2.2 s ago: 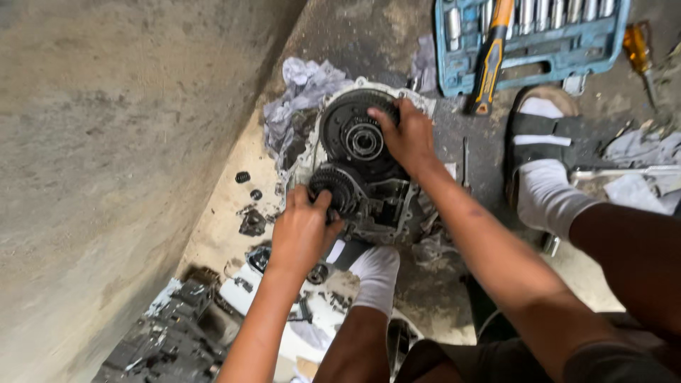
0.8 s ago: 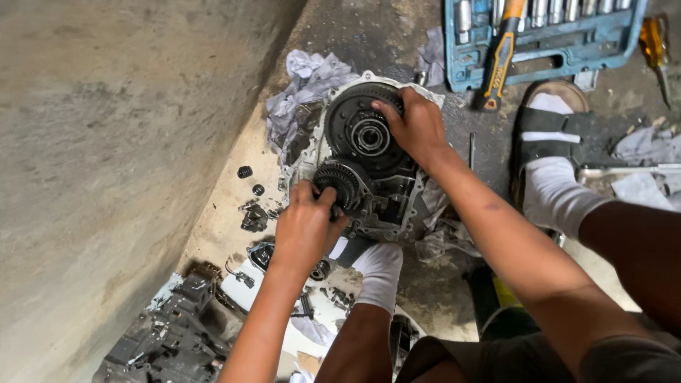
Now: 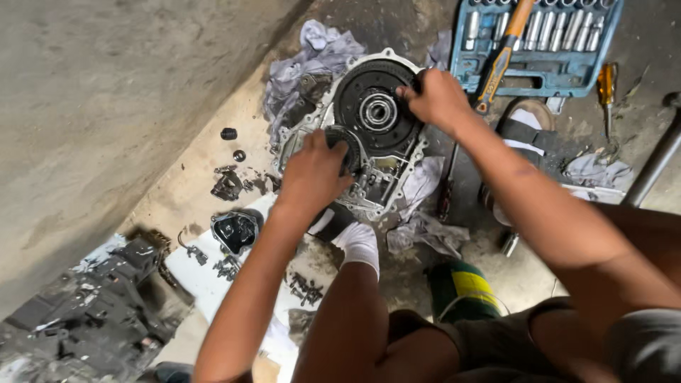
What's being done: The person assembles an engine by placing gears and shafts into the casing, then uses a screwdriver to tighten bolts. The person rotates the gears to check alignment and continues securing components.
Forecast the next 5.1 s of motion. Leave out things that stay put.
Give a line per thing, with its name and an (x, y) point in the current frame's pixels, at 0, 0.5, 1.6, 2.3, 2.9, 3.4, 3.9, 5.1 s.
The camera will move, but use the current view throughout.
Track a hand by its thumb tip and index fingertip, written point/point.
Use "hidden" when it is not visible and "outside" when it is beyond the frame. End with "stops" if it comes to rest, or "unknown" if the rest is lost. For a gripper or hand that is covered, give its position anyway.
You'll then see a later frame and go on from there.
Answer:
gear shaft assembly: (335, 155) (335, 154) (334, 157) (334, 156) (335, 158) (316, 169) (316, 169) (329, 139)
left hand: (347, 180)/(341, 149) (345, 184)/(341, 148) (333, 179)/(328, 162) (332, 182)/(326, 162) (333, 191)/(327, 150) (322, 218)/(287, 158) (314, 352)/(257, 302) (346, 152)/(328, 121)
right hand: (394, 89)/(420, 94) (408, 101)/(424, 93) (398, 112)/(410, 100) (397, 119)/(410, 107) (404, 101)/(423, 97) (593, 105)/(605, 100) outside (455, 94)/(447, 80)

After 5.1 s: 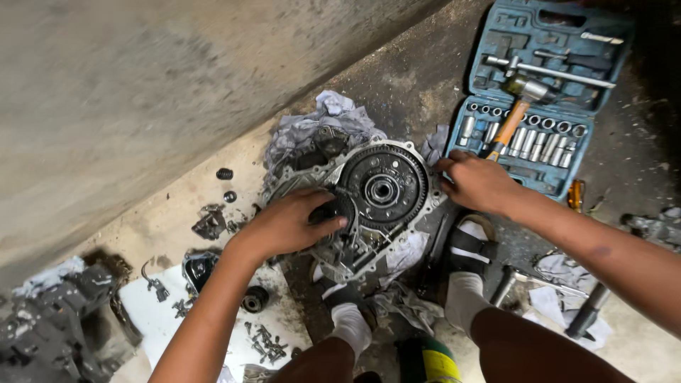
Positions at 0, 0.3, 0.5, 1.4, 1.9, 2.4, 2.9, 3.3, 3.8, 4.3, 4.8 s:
gear shaft assembly: (329, 211) (329, 212) (331, 217) (316, 237) (322, 229) (321, 226) (318, 229) (316, 229) (312, 229) (292, 233) (292, 233)
left hand: (344, 229)/(330, 193) (343, 227)/(333, 199) (342, 254)/(331, 221) (318, 251)/(312, 245) (330, 257)/(323, 227) (329, 257)/(325, 221) (327, 253)/(323, 223) (327, 252)/(324, 223) (326, 251)/(322, 223) (397, 197)/(411, 172) (383, 195)/(397, 187)
right hand: (446, 186)/(440, 172) (422, 170)/(419, 158) (409, 172)/(404, 158) (334, 203)/(340, 197) (398, 232)/(392, 236) (382, 233)/(380, 238) (386, 238)/(395, 248) (390, 235)/(396, 246) (395, 229)/(400, 241) (387, 247)/(388, 243) (377, 251)/(373, 254)

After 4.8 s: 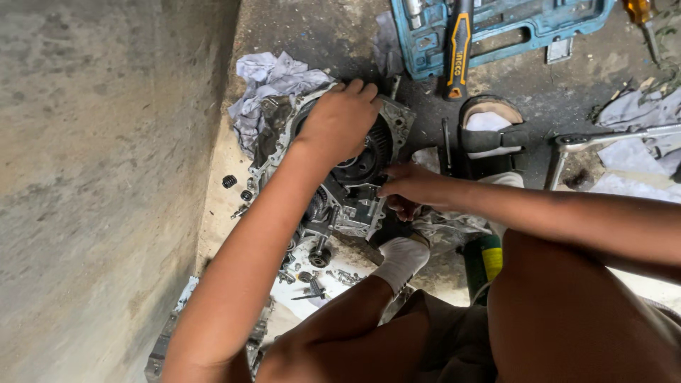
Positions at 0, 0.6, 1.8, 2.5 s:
large dark ring gear with bearing: (346, 141) (336, 145) (335, 149) (335, 151)
left hand: (354, 134)/(368, 114) (318, 193)/(290, 154) (306, 242)/(282, 218) (304, 250)/(282, 222)
right hand: (378, 193)/(382, 193) (357, 144)/(368, 126) (321, 134)/(348, 116) (322, 135)/(348, 114)

